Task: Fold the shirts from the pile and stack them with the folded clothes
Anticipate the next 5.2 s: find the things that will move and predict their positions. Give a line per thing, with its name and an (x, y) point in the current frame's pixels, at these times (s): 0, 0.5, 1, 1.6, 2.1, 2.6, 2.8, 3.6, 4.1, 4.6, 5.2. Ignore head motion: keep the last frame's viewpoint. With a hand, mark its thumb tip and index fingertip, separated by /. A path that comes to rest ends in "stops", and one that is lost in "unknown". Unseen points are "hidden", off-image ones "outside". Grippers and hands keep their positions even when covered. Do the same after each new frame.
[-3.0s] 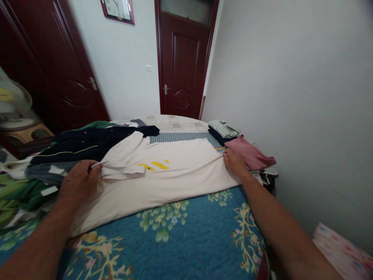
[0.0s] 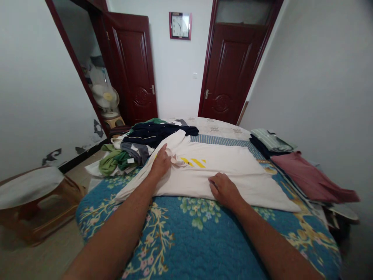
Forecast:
left hand: (169, 155)/(169, 146) (177, 168)/(182, 159) (182, 173)/(185, 165) (173, 165)/(167, 158) (166, 156)/(163, 153) (161, 153)/(159, 152) (169, 152)/(169, 147) (180, 159)/(181, 156) (179, 155)/(181, 152) (172, 165)/(170, 156) (156, 162)/(154, 162)
right hand: (212, 184)/(210, 182) (211, 184)/(206, 179) (210, 185)/(206, 178) (219, 178)/(221, 169) (231, 173)/(234, 168) stops

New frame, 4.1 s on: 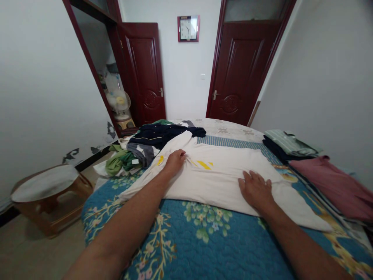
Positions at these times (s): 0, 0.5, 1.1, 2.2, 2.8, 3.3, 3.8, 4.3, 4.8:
white T-shirt with yellow print: (211, 173) (210, 172) (209, 171) stops
left hand: (184, 156)/(186, 153) (177, 167)/(175, 157) (160, 163)/(159, 163) (193, 175)/(185, 162) (187, 171)/(178, 159) (182, 166)/(176, 155) (177, 163)/(167, 152) stops
right hand: (242, 180)/(245, 173) (242, 180)/(244, 173) (242, 180)/(244, 173) (222, 175)/(223, 166) (257, 160)/(264, 158) (222, 165)/(222, 157) (231, 158)/(233, 152) (252, 153)/(259, 151) (247, 160)/(247, 154)

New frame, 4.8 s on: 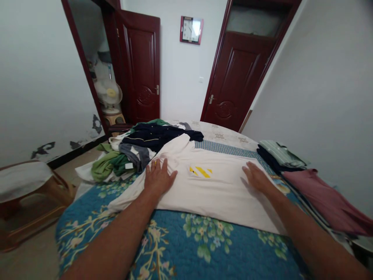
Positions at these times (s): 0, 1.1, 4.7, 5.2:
white T-shirt with yellow print: (204, 179) (203, 178) (212, 190) (212, 188)
right hand: (245, 169)/(244, 163) (274, 194)/(274, 188) (276, 189)/(270, 188) (273, 190)/(269, 189)

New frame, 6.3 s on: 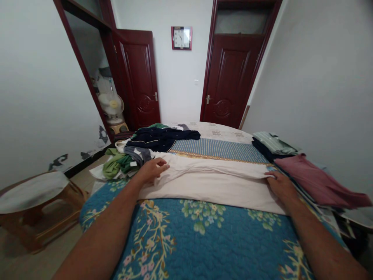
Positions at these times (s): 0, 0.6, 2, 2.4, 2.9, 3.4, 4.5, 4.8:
left hand: (168, 167)/(166, 167) (175, 185)/(174, 183) (160, 153)/(155, 154) (160, 155)/(157, 159) (158, 155)/(156, 159) unknown
right hand: (268, 177)/(264, 174) (271, 178)/(266, 173) (277, 172)/(273, 168) (265, 164)/(266, 167) (269, 163)/(271, 165) (267, 164)/(268, 164) (261, 170)/(258, 168) (254, 167)/(252, 163)

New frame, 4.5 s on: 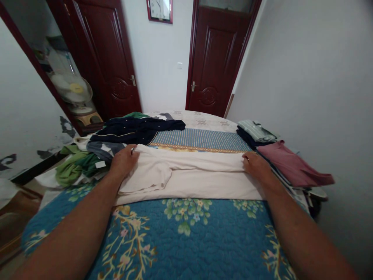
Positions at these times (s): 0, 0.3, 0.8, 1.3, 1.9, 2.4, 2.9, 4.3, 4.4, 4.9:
left hand: (137, 152)/(136, 147) (141, 155)/(132, 147) (139, 154)/(141, 147) (144, 157)/(143, 152) (156, 185)/(157, 184) (149, 182)/(150, 181) (156, 157)/(160, 154) (159, 165)/(145, 150) stops
right hand: (245, 159)/(242, 158) (238, 156)/(237, 152) (238, 151)/(238, 152) (233, 164)/(230, 158) (229, 169)/(226, 169) (229, 169)/(226, 168) (230, 170)/(226, 168) (169, 163)/(176, 152) (178, 162)/(185, 152) (233, 158)/(239, 153)

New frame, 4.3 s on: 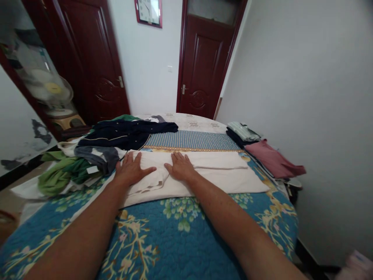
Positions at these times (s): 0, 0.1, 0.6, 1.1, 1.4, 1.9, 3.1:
left hand: (155, 168)/(139, 154) (155, 167)/(139, 153) (153, 166)/(138, 153) (175, 173)/(172, 157) (168, 166)/(166, 156) (147, 161)/(138, 153) (148, 162)/(137, 153)
right hand: (165, 165)/(171, 154) (174, 163)/(180, 153) (225, 158)/(230, 152) (229, 158)/(234, 153) (228, 158)/(232, 153) (230, 158)/(234, 154) (213, 161)/(216, 154)

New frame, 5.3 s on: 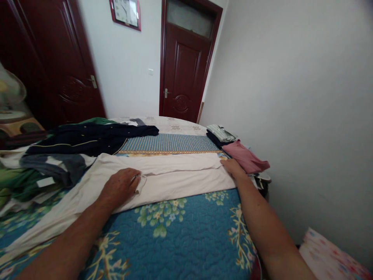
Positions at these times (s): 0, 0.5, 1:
left hand: (139, 177)/(141, 176) (131, 174)/(134, 170) (133, 176)/(134, 175)

